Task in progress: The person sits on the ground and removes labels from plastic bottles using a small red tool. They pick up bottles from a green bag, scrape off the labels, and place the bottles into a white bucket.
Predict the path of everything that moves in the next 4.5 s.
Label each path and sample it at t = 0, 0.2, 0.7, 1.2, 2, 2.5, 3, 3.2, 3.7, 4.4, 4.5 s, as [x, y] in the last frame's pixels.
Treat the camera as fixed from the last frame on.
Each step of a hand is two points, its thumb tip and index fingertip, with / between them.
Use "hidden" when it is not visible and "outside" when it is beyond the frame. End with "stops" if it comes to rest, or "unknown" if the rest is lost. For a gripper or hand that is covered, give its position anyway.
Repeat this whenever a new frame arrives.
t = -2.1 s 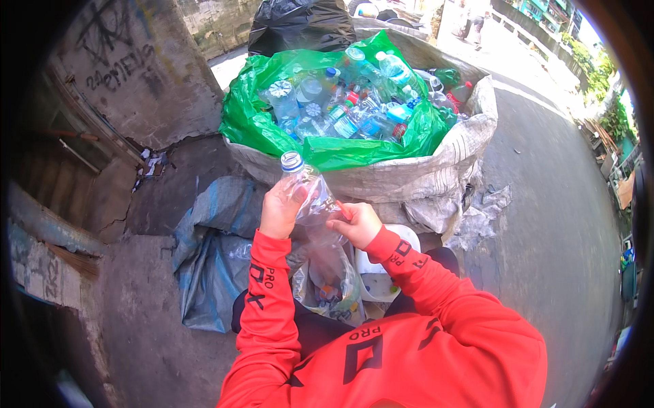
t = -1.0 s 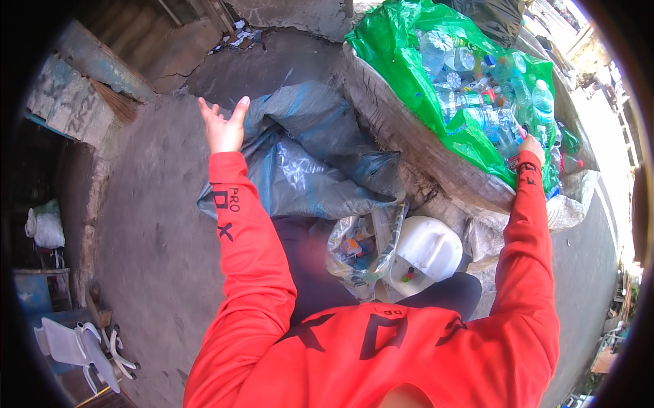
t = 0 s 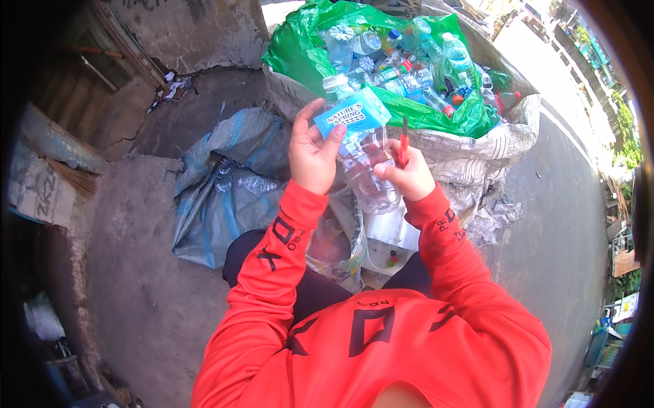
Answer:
red utility knife: [404, 143] [403, 155] [386, 163] [417, 177] [451, 186] [422, 159] [408, 140] [403, 142] [395, 151] [415, 73] [419, 70]
clear Nature's Spring bottle: [362, 148] [363, 154] [360, 161] [389, 178] [425, 177] [385, 149] [357, 110] [356, 111] [360, 121] [247, 173] [247, 173]
light blue Nature's Spring label: [352, 115] [356, 119] [361, 138] [322, 141] [336, 252] hidden hidden hidden hidden hidden hidden
left hand: [344, 128]/[325, 103] [342, 127]/[331, 112] [348, 155]/[336, 159] [279, 116]/[277, 117] [336, 248]/[326, 237] [388, 182]/[387, 168] [374, 162]/[368, 143] [367, 153]/[362, 141] [365, 156]/[363, 155] [206, 161]/[179, 159] [204, 151]/[176, 150]
right hand: [376, 163]/[373, 152] [372, 172]/[371, 167] [371, 172]/[379, 168] [398, 198]/[396, 197] [427, 193]/[427, 198] [399, 168]/[397, 163] [385, 145]/[385, 151] [383, 145]/[382, 147] [374, 154]/[372, 156] [425, 89]/[424, 74] [425, 85]/[417, 73]

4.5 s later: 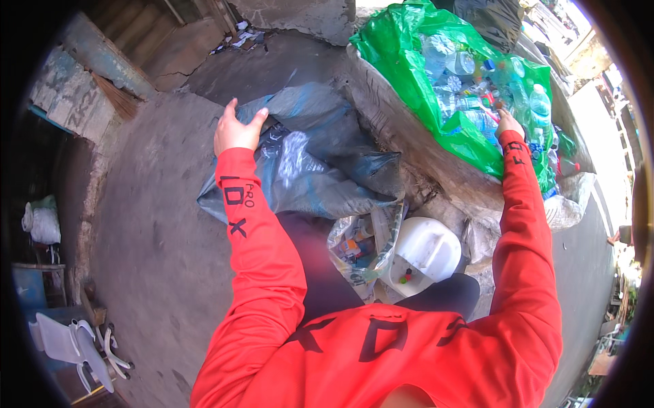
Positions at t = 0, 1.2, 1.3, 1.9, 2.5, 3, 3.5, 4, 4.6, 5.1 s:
red utility knife: [500, 106] [468, 182] [472, 179] [470, 168] [429, 184] [476, 162] [451, 170] [469, 181] [479, 178] [472, 174]
clear purified water bottle: hidden [431, 155] [425, 152] [425, 153] [417, 144] [427, 163] [426, 164] [425, 170] [397, 148] [402, 149]
white and blue label: hidden [434, 146] [428, 141] [427, 143] [418, 136] [431, 150] [429, 153] [435, 155] [447, 179] hidden
blue bottle cap: hidden [447, 81] [439, 77] [438, 83] [426, 78] [449, 94] [443, 101] [447, 105] [423, 62] [426, 98]
left hand: [265, 113]/[233, 102] [433, 154]/[439, 126] [429, 149]/[431, 122] [429, 144]/[426, 125] [421, 140]/[400, 102] [435, 147]/[423, 123] [432, 152]/[418, 127] [440, 164]/[423, 137] [367, 123]/[420, 113] [417, 161]/[412, 126]
right hand: [501, 123]/[497, 108] [467, 188]/[450, 172] [470, 185]/[455, 171] [478, 171]/[448, 176] [434, 191]/[423, 215] [438, 168]/[451, 140] [444, 164]/[448, 152] [458, 170]/[461, 169] [459, 175]/[459, 177] [450, 172]/[448, 178]

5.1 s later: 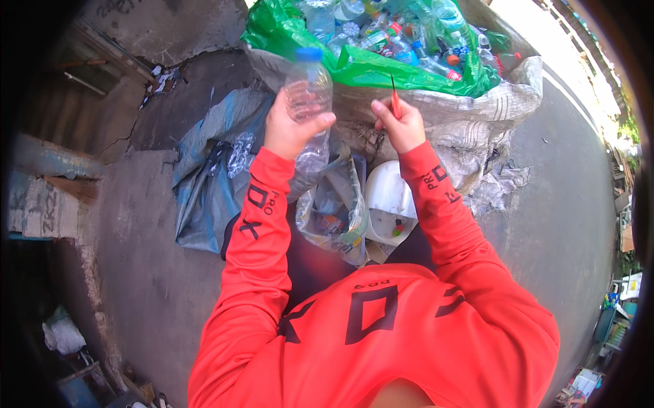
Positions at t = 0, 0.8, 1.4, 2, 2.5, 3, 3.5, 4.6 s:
red utility knife: [395, 102] [404, 117] [402, 196] [540, 231] [564, 245] [570, 214] [535, 170] [367, 89]
clear purified water bottle: [309, 110] [349, 175] [335, 129] [517, 183] [544, 251] [558, 226] [536, 131] [337, 103]
blue bottle cap: [309, 55] [395, 124] [397, 191] [396, 229] [396, 229] [396, 229] hidden hidden
left hand: [326, 114]/[311, 86] [352, 182]/[382, 159] [343, 132]/[351, 100] [407, 164]/[396, 118] unknown
right hand: [371, 110]/[374, 116] [400, 131]/[398, 117] [395, 218]/[393, 192] [537, 219]/[530, 212] [550, 246]/[560, 254] [560, 225]/[573, 225] [543, 161]/[527, 149] [340, 104]/[346, 108]

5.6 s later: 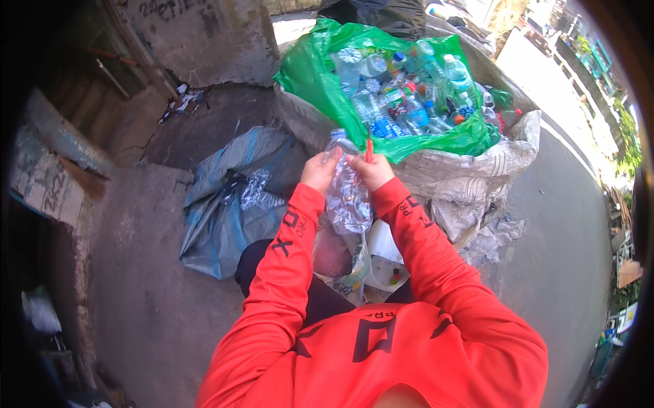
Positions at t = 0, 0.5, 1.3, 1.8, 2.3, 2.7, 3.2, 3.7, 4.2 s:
red utility knife: [370, 149] [406, 160] [399, 81] [374, 93] [458, 90] [530, 114] [388, 177] [357, 149] [347, 159]
clear purified water bottle: [346, 186] [238, 144] [257, 205] stops
tall ribbed clear bottle: hidden hidden hidden hidden [434, 121] [468, 79] [337, 133] [320, 142] [317, 139]
dark blue label: hidden hidden hidden hidden [421, 116] [447, 72] [340, 131] [313, 125] [314, 129]
white flip-top cap: hidden hidden hidden hidden hidden [409, 55] [280, 105] [286, 83] [285, 83]
left hand: [337, 146]/[344, 157] [227, 140]/[233, 147] [215, 133]/[206, 126] [209, 145]/[207, 142] [245, 129]/[236, 124] [259, 125]/[252, 117] [342, 145]/[332, 110] [312, 128]/[311, 114] [302, 129]/[310, 112]
right hand: [351, 154]/[356, 167] [388, 172]/[379, 171] [380, 96]/[388, 91] [372, 109]/[384, 95] [439, 101]/[452, 95] [501, 97]/[504, 97] [394, 152]/[376, 157] [368, 153]/[352, 155] [357, 168]/[351, 172]

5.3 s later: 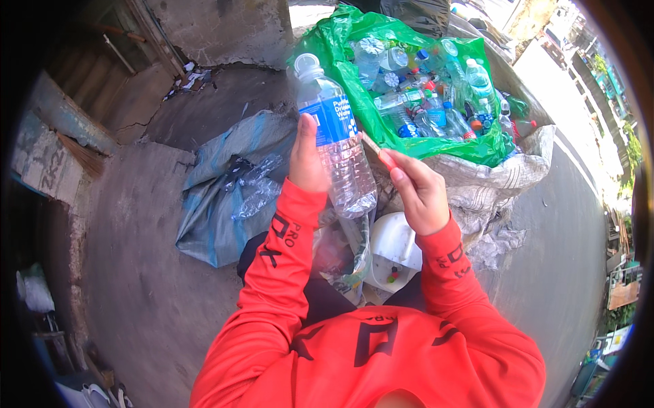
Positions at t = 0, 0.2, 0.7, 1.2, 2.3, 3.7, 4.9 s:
red utility knife: [378, 152] [379, 162] [375, 149] [415, 137] [442, 164] [435, 118] [435, 165]
tall ribbed clear bottle: [335, 141] [334, 142] [343, 137] [357, 150] [362, 169] [356, 175] [367, 202]
dark blue label: [329, 120] [327, 123] [346, 129] [361, 134] [399, 160] [361, 248] hidden
white flip-top cap: [308, 67] [305, 66] [324, 66] [347, 73] [409, 101] [369, 100] [374, 176]
left hand: [298, 115]/[338, 113] [300, 118]/[329, 111] [334, 129]/[327, 114] [323, 126]/[348, 121] [370, 170]/[364, 126] [345, 171]/[366, 134] [377, 188]/[381, 129]
right hand: [397, 167]/[390, 151] [396, 175]/[384, 159] [387, 160]/[373, 167] [382, 157]/[395, 132] [424, 160]/[424, 162] [404, 128]/[403, 116] [430, 182]/[416, 172]

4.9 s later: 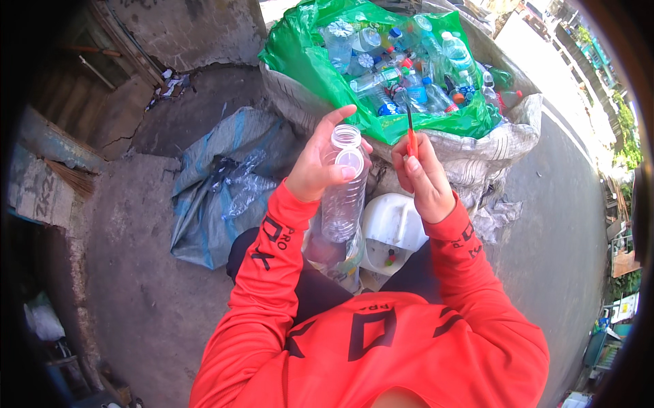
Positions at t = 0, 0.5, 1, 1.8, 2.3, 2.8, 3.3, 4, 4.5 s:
red utility knife: [412, 141] [375, 162] [374, 158] [387, 166] [402, 142] [396, 233] [376, 150] [408, 143] [406, 151]
tall ribbed clear bottle: [343, 186] [345, 186] [343, 188] [336, 198] [344, 202] [327, 179] [351, 195] [375, 130] [372, 123]
white flip-top cap: [348, 158] [344, 161] [342, 163] [358, 180] [376, 172] [398, 250] hidden hidden hidden
left hand: [351, 171]/[353, 110] [345, 170]/[351, 108] [343, 172]/[352, 112] [357, 183]/[352, 124] [373, 184]/[362, 132] [339, 144]/[325, 115] [358, 151]/[344, 131] [367, 157]/[362, 143] [371, 165]/[368, 152]
right hand: [408, 159]/[393, 150] [383, 172]/[384, 163] [383, 169]/[386, 161] [400, 176]/[401, 167] [385, 172]/[382, 168] [392, 247]/[399, 243] [358, 177]/[360, 172] [376, 164]/[380, 154] [383, 164]/[382, 159]

